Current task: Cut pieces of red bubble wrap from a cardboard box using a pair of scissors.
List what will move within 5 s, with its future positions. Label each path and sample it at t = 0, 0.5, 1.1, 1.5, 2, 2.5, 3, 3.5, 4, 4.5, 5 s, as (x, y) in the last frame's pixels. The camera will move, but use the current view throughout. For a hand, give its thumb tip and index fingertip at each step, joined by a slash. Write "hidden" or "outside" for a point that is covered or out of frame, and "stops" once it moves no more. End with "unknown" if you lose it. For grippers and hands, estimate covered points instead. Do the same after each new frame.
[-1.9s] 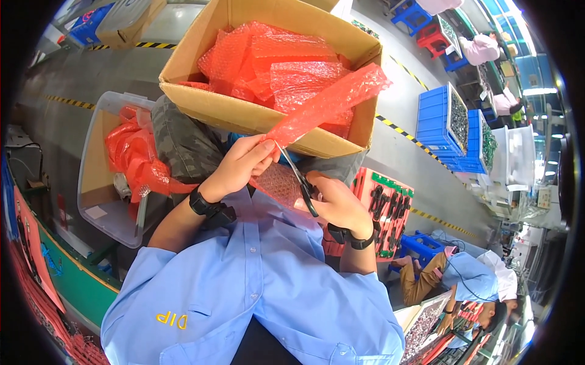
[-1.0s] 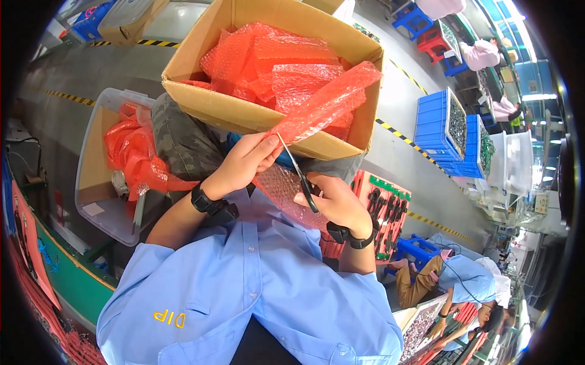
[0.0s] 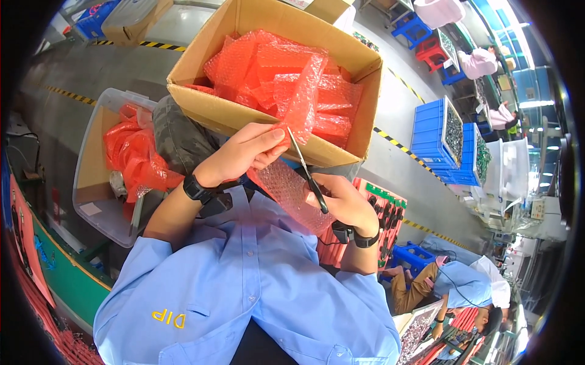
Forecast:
black-handled scissors: (309, 178) (302, 181) (299, 171) (299, 170) (289, 195) (428, 211) (404, 144) (304, 192) (299, 181) (298, 184) (303, 185)
long red bubble wrap strip: (277, 135) (250, 134) (259, 143) (262, 148) (258, 198) (284, 203) (260, 167) (270, 146) (270, 143) (266, 138) (265, 137)
pale pink flat bubble wrap piece: (290, 194) (282, 199) (282, 199) (280, 203) (276, 222) (290, 230) (285, 211) (280, 201) stops
short red bubble wrap piece: (305, 96) (284, 95) (291, 95) stops
short red bubble wrap piece: hidden hidden hidden hidden hidden hidden (317, 135) (339, 107) (339, 121) (320, 106) (310, 99)
left hand: (281, 129)/(277, 152) (253, 117)/(256, 144) (268, 135)/(263, 153) (270, 155)/(274, 147) (268, 212)/(284, 174) (249, 227)/(250, 228) (253, 167)/(251, 187) (269, 144)/(272, 162) (274, 143)/(272, 161) (267, 137)/(269, 154) (265, 135)/(267, 154)
right hand: (302, 198)/(315, 194) (297, 202)/(305, 201) (292, 186)/(304, 192) (288, 188)/(288, 191) (268, 204)/(274, 193) (378, 198)/(388, 191) (374, 153)/(375, 148) (296, 211)/(308, 201) (289, 201)/(308, 199) (290, 205)/(301, 198) (295, 202)/(303, 201)

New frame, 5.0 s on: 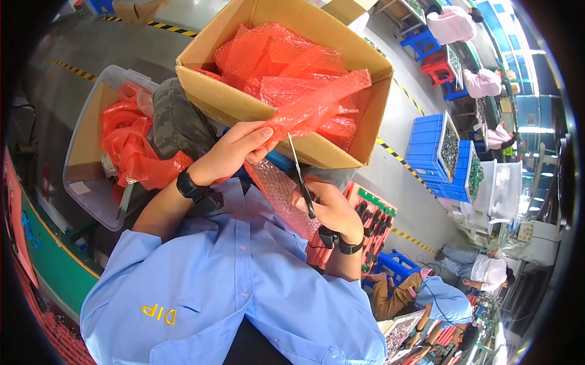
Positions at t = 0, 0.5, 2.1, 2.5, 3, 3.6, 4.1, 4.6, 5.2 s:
black-handled scissors: (302, 184) (299, 177) (419, 201) (412, 185) (394, 176) (300, 191) (302, 187) (303, 184) (309, 174)
long red bubble wrap strip: (271, 132) (276, 142) (285, 194) (285, 184) (258, 174) (278, 155) (278, 149) (276, 140) (284, 142)
pale pink flat bubble wrap piece: (281, 195) (281, 198) (284, 227) (285, 221) (292, 214) (279, 195) (282, 199) (283, 194) (291, 198)
short red bubble wrap piece: (324, 99) (333, 119) (311, 108) stops
short red bubble wrap piece: hidden hidden hidden hidden (316, 146) (349, 123) (348, 122) (350, 113) (362, 124)
left hand: (271, 130)/(270, 149) (279, 141)/(277, 158) (253, 210)/(258, 209) (256, 205)/(253, 214) (254, 178)/(246, 194) (286, 154)/(275, 171) (286, 146)/(277, 163) (282, 138)/(275, 157) (289, 143)/(273, 158)
right hand: (292, 200)/(300, 200) (289, 196)/(301, 195) (369, 194)/(374, 183) (371, 178)/(375, 168) (367, 188)/(371, 182) (289, 213)/(303, 203) (294, 207)/(309, 203) (295, 205)/(309, 203) (300, 191)/(306, 198)

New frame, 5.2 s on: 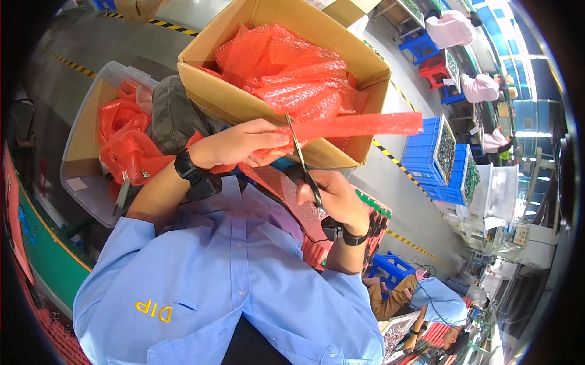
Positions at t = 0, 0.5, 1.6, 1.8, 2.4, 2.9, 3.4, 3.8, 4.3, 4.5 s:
black-handled scissors: (305, 172) (318, 179) (246, 152) (243, 167) (355, 166) (366, 165) (376, 155) (326, 204) (300, 188) (303, 187)
long red bubble wrap strip: (282, 140) (259, 152) (255, 165) (252, 177) (270, 175) (275, 185) (279, 172) (273, 142) (280, 148) (282, 146)
pale pink flat bubble wrap piece: (288, 195) (286, 205) (337, 187) (336, 188) (281, 208) (283, 197) (285, 187) (283, 172) stops
short red bubble wrap piece: (358, 125) (341, 101) (278, 92) stops
short red bubble wrap piece: hidden hidden hidden hidden hidden hidden hidden (328, 114) (337, 126) (338, 126)
left hand: (286, 141)/(271, 156) (275, 175)/(284, 142) (264, 190)/(263, 126) (265, 196)/(274, 155) (243, 165)/(247, 189) (253, 189)/(247, 203) (258, 180)/(252, 192) (275, 143)/(271, 160) (289, 147)/(279, 162) (289, 145)/(279, 160)
right hand: (296, 189)/(302, 196) (304, 214)/(299, 184) (258, 174)/(269, 159) (257, 181)/(269, 170) (314, 179)/(331, 176) (328, 175)/(344, 170) (344, 170)/(359, 163) (316, 219)/(323, 209) (292, 205)/(302, 204) (293, 204)/(304, 206)

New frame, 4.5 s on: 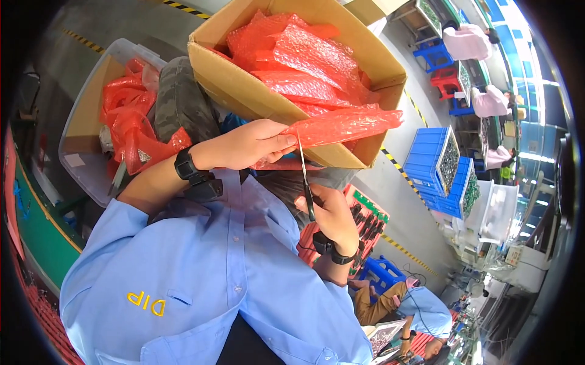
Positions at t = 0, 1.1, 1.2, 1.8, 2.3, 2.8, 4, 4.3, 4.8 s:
black-handled scissors: (306, 183) (316, 180) (317, 174) (408, 219) (398, 191) (309, 217) (286, 196) stops
long red bubble wrap strip: (290, 139) (274, 142) (268, 157) (283, 185) (290, 178) (273, 152) stops
pale pink flat bubble wrap piece: (288, 165) (274, 168) (271, 173) (252, 205) (247, 197) (262, 183) stops
short red bubble wrap piece: (350, 125) (329, 88) stops
left hand: (298, 138)/(285, 153) (284, 155)/(285, 156) (285, 172)/(292, 149) (250, 200)/(256, 200) (259, 181)/(251, 196) (271, 155)/(264, 171) (280, 158)/(271, 171) unknown
right hand: (294, 200)/(304, 203) (294, 205)/(298, 187) (285, 199)/(295, 176) (339, 194)/(367, 199) (355, 184)/(376, 186) (298, 240)/(310, 223) (272, 213)/(288, 213) stops

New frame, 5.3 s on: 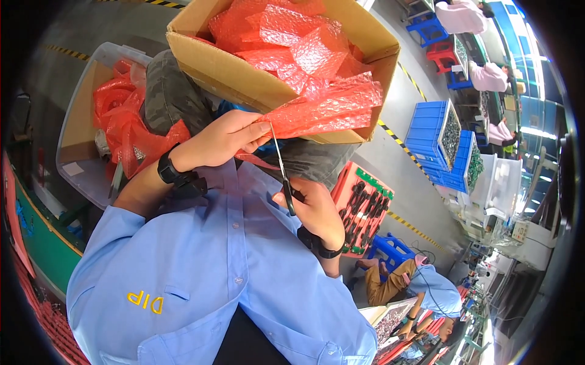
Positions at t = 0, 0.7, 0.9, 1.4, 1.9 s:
black-handled scissors: (284, 177) (283, 177) (290, 172) (314, 122) (307, 124)
long red bubble wrap strip: (263, 129) (266, 140) (272, 139) (293, 80) (287, 90)
pale pink flat bubble wrap piece: (257, 161) (247, 165) (251, 166) (271, 132) (266, 133)
short red bubble wrap piece: (327, 107) (331, 120) (340, 118) (355, 67) (326, 69)
left hand: (271, 124)/(261, 143) (274, 136)/(260, 153) (282, 135)/(264, 152) (302, 79)/(289, 100) (296, 87)/(283, 106)
right hand: (274, 196)/(288, 196) (274, 196)/(285, 194) (280, 191)/(290, 190) (303, 142)/(311, 158) (298, 144)/(303, 154)

